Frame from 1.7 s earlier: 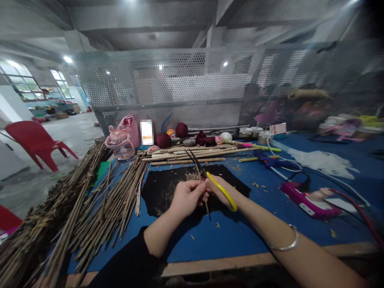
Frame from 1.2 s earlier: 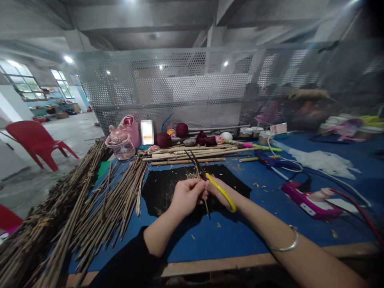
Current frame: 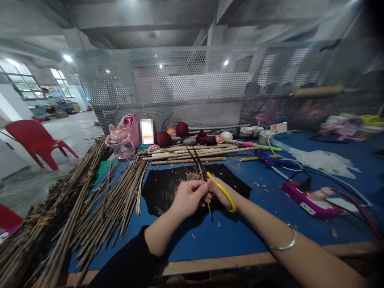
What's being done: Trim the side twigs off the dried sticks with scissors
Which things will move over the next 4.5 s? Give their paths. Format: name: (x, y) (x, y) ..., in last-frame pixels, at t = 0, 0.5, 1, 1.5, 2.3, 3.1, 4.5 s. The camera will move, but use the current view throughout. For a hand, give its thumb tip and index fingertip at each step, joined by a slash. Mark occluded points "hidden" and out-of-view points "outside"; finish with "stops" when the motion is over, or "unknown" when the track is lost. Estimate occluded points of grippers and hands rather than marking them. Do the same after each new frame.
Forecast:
short dried stick: (208, 200) (205, 197) (203, 196) (203, 195) (203, 195) (202, 195) (202, 190)
left hand: (210, 184)/(211, 194) (206, 180)/(208, 190) (204, 179)/(207, 185) (204, 178)/(206, 186) (204, 178)/(206, 185) (203, 178)/(205, 184) (205, 182)/(207, 189)
right hand: (209, 181)/(206, 193) (207, 185)/(206, 194) (204, 185)/(203, 193) (203, 183)/(204, 194) (203, 185)/(204, 194) (199, 191)/(203, 187) (201, 185)/(208, 184)

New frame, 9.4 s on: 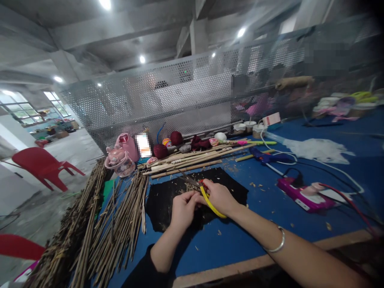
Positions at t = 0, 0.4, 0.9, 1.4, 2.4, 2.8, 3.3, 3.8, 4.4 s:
left hand: (199, 195)/(204, 200) (197, 193)/(201, 200) (197, 192)/(200, 201) (195, 192)/(198, 197) (193, 191)/(197, 197) (195, 191)/(199, 195) (195, 191)/(198, 194) (194, 191)/(199, 192) (192, 190)/(196, 194)

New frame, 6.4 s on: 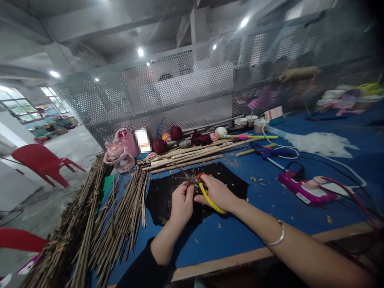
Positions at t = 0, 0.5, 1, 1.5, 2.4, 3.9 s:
left hand: (193, 185)/(198, 190) (190, 184)/(194, 191) (190, 185)/(195, 190) (189, 184)/(192, 189) (187, 183)/(191, 191) (187, 184)/(190, 187)

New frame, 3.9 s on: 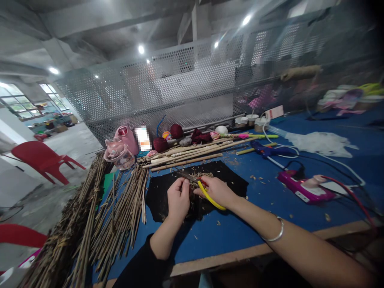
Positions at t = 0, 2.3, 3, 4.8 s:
yellow and red handled scissors: (199, 183) (234, 201) stops
left hand: (187, 181)/(191, 185) (137, 193)/(133, 196) (137, 193)/(136, 195) unknown
right hand: (195, 191)/(203, 189) (231, 211)/(233, 201) stops

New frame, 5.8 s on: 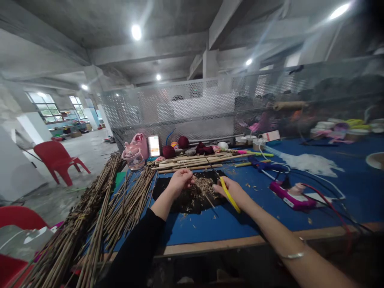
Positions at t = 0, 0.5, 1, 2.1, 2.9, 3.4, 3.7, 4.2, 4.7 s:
yellow and red handled scissors: (223, 182) (215, 164) (212, 167) (211, 171) (209, 170) (208, 171) (207, 172) (208, 170) (206, 167)
long thin dried stick: (203, 193) (210, 174) (207, 178) (206, 180) (204, 179) (203, 181) (202, 181) (199, 191) (200, 197)
left hand: (194, 173)/(191, 176) (160, 171)/(157, 175) (166, 151)/(165, 146) (149, 193)/(149, 196) (158, 188)/(158, 190) unknown
right hand: (213, 189)/(219, 190) (206, 174)/(208, 173) (203, 175)/(205, 174) (202, 176)/(204, 175) (201, 178)/(204, 177) (199, 179)/(203, 178) (199, 181)/(202, 180) (200, 176)/(205, 178) (201, 175)/(206, 175)

